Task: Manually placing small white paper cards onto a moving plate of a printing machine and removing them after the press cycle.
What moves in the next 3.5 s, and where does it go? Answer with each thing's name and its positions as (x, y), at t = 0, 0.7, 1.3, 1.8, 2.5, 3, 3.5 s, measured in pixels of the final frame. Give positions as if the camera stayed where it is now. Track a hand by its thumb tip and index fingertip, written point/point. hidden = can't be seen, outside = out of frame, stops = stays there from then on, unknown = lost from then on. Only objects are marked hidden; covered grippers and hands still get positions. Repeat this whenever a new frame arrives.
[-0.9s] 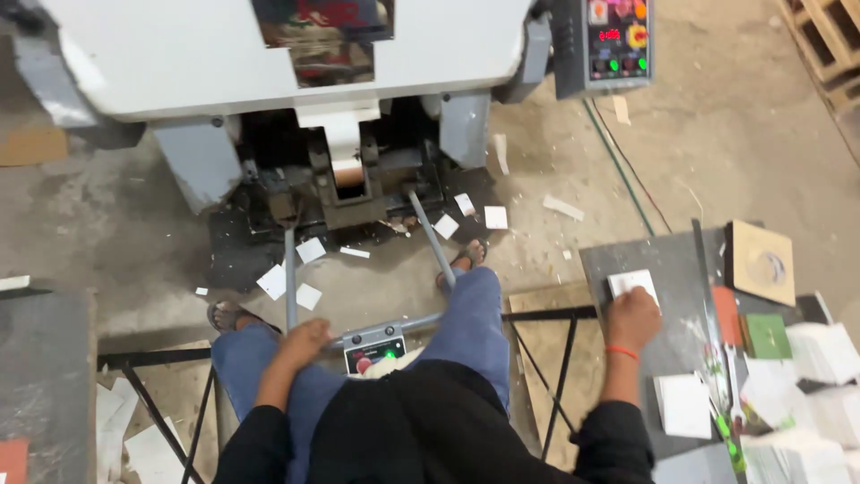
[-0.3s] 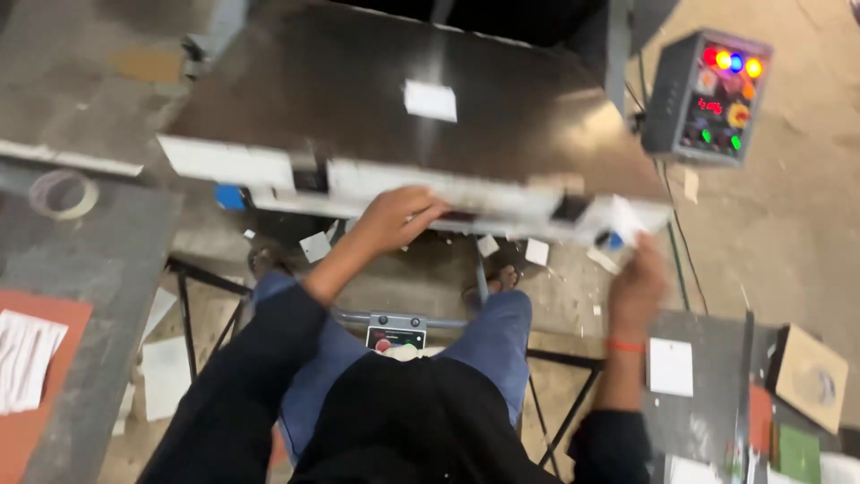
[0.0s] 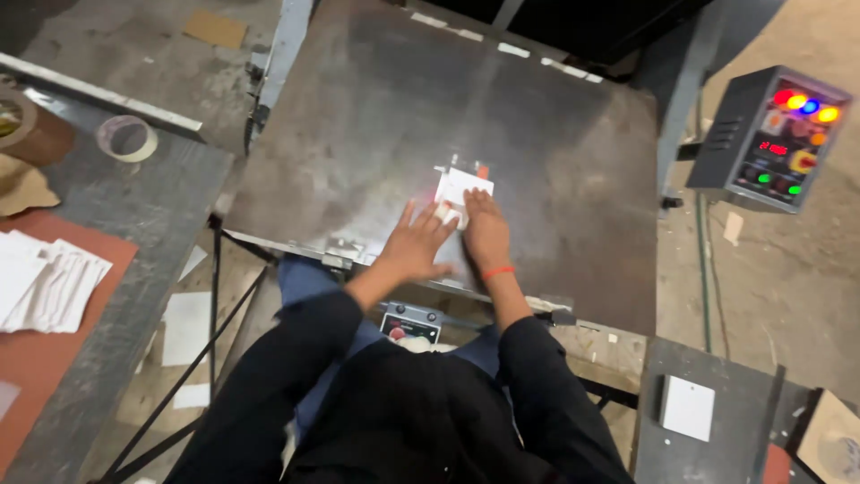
small white paper card: (447, 211) (18, 294) hidden hidden hidden hidden hidden
small white paper card: (468, 187) hidden hidden hidden (467, 181) (93, 262) (102, 261)
small white paper card: (689, 407) (689, 407) (693, 426) (696, 425) (496, 177) (478, 130) hidden
left hand: (453, 263)/(454, 212) (44, 335)/(38, 315) (358, 286)/(359, 285) (400, 300)/(402, 299) (477, 240)/(478, 196) (117, 290)/(113, 278) (159, 262)/(158, 251)
right hand: (483, 210)/(475, 190) (530, 74)/(545, 45) (679, 429)/(700, 437) (682, 427)/(685, 438) (506, 204)/(501, 183) (482, 148)/(486, 144) (571, 214)/(572, 204)

